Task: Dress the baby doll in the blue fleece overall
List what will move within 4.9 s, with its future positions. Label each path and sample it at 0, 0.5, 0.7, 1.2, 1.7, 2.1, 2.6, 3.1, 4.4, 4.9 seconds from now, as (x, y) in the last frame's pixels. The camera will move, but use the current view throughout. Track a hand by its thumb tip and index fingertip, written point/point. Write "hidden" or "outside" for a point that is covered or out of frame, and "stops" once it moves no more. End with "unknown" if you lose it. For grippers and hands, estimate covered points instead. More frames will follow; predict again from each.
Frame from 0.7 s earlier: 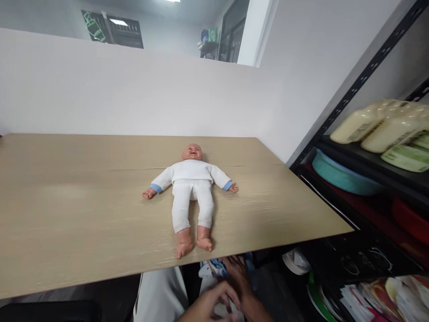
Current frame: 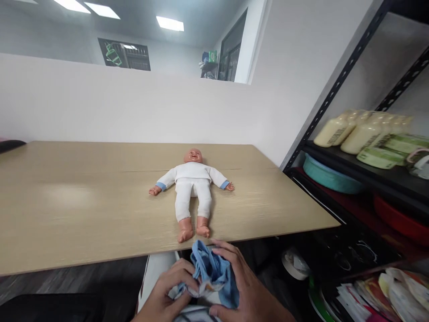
blue fleece overall: (211, 276) (197, 270) (212, 273) (197, 270) (193, 275) (190, 271) (187, 272) (190, 267) (193, 237) (194, 217)
left hand: (197, 290)/(198, 295) (184, 266)/(188, 237) (180, 259)/(189, 254) (188, 260)/(191, 229) (188, 268)/(194, 250) (174, 267)/(188, 257) (164, 286)/(191, 253) (183, 295)/(189, 257) (178, 220)/(180, 210) (179, 210)/(182, 211)
right hand: (215, 314)/(213, 253) (203, 259)/(205, 251) (207, 253)/(210, 243) (203, 258)/(191, 247) (192, 265)/(186, 245) (196, 294)/(181, 256) (189, 254)/(178, 246) (183, 256)/(183, 237) (192, 231)/(186, 213) (192, 223)/(184, 205)

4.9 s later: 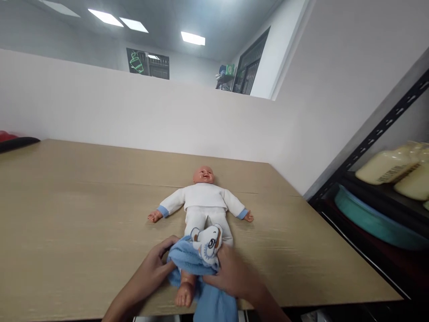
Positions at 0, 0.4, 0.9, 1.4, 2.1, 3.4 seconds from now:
blue fleece overall: (204, 268) (208, 252) (212, 254) (221, 266) (230, 280) (232, 299)
left hand: (187, 256)/(189, 255) (186, 254)/(189, 243) (187, 235)/(191, 230) (205, 257)/(213, 240) (232, 288)/(235, 260) (219, 286)/(230, 279)
right hand: (201, 277)/(193, 245) (207, 260)/(200, 234) (229, 243)/(234, 243) (235, 262)/(232, 236) (236, 278)/(231, 254) (244, 313)/(244, 287)

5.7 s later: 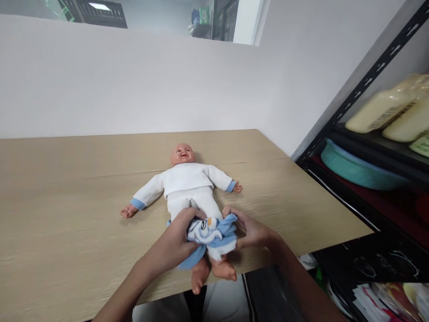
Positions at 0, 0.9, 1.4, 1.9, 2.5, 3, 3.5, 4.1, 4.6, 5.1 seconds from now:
baby doll in white clothes: (190, 192) (190, 192) (190, 192) (190, 192) (190, 192) (193, 184) (192, 185) (188, 178) (190, 182) (193, 184)
blue fleece overall: (211, 237) (188, 203) (188, 192) (187, 191) (192, 192) (192, 198) (192, 200) (191, 194) (189, 194) (188, 192)
left hand: (201, 237)/(208, 221) (170, 186)/(170, 187) (172, 172)/(170, 175) (167, 181)/(168, 180) (170, 188)/(174, 184) (171, 193)/(175, 186) (166, 190)/(173, 187) (161, 175)/(163, 177) (162, 178)/(163, 181) (161, 184)/(164, 185)
right hand: (227, 250)/(224, 225) (199, 178)/(199, 175) (200, 169)/(202, 170) (211, 181)/(206, 178) (214, 182)/(211, 182) (209, 184)/(205, 184) (209, 189)/(206, 185) (218, 179)/(218, 175) (160, 167)/(154, 165) (169, 166)/(152, 165)

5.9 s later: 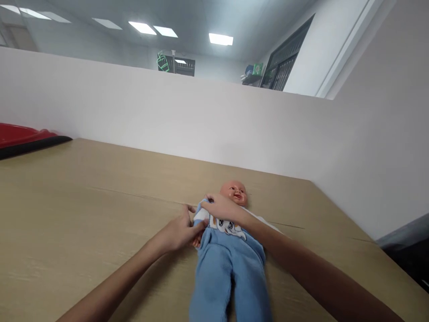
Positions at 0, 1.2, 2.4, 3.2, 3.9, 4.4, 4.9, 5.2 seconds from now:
baby doll in white clothes: (230, 239) (225, 231) (225, 237) (223, 241) (224, 235) (223, 235) (220, 239) (218, 238)
blue fleece overall: (231, 262) (224, 256) (221, 266) (219, 268) (217, 261) (216, 261) (213, 269) (211, 266)
left hand: (209, 222)/(199, 218) (176, 219)/(172, 218) (254, 238)/(252, 233) (257, 229)/(257, 229) (258, 224)/(256, 225) (257, 221)/(251, 220) (249, 222)/(250, 222) (247, 215)/(249, 214)
right hand: (202, 205)/(204, 211) (249, 235)/(253, 229) (273, 250)/(274, 235) (270, 250)/(264, 238) (257, 246)/(248, 228) (260, 228)/(252, 229) (255, 224)/(255, 229) (250, 218)/(249, 223)

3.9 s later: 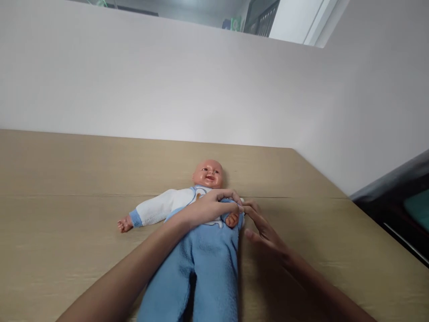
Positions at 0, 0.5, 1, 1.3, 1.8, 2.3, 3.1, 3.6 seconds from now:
blue fleece overall: (198, 259) (198, 259) (197, 264) (195, 261) (195, 256) (196, 254) (201, 259) (204, 253)
left hand: (243, 209)/(241, 210) (242, 204)/(236, 203) (235, 204)/(235, 203) (231, 196)/(234, 195) (225, 190)/(221, 191) (214, 190)/(214, 192) (170, 225)/(173, 219) (169, 220)/(170, 217)
right hand: (244, 231)/(233, 212) (246, 210)/(237, 212) (240, 205)/(241, 209) (236, 198)/(235, 203) (230, 193)/(230, 195) (234, 226)/(230, 192) (237, 233)/(235, 231) (240, 218)/(240, 214)

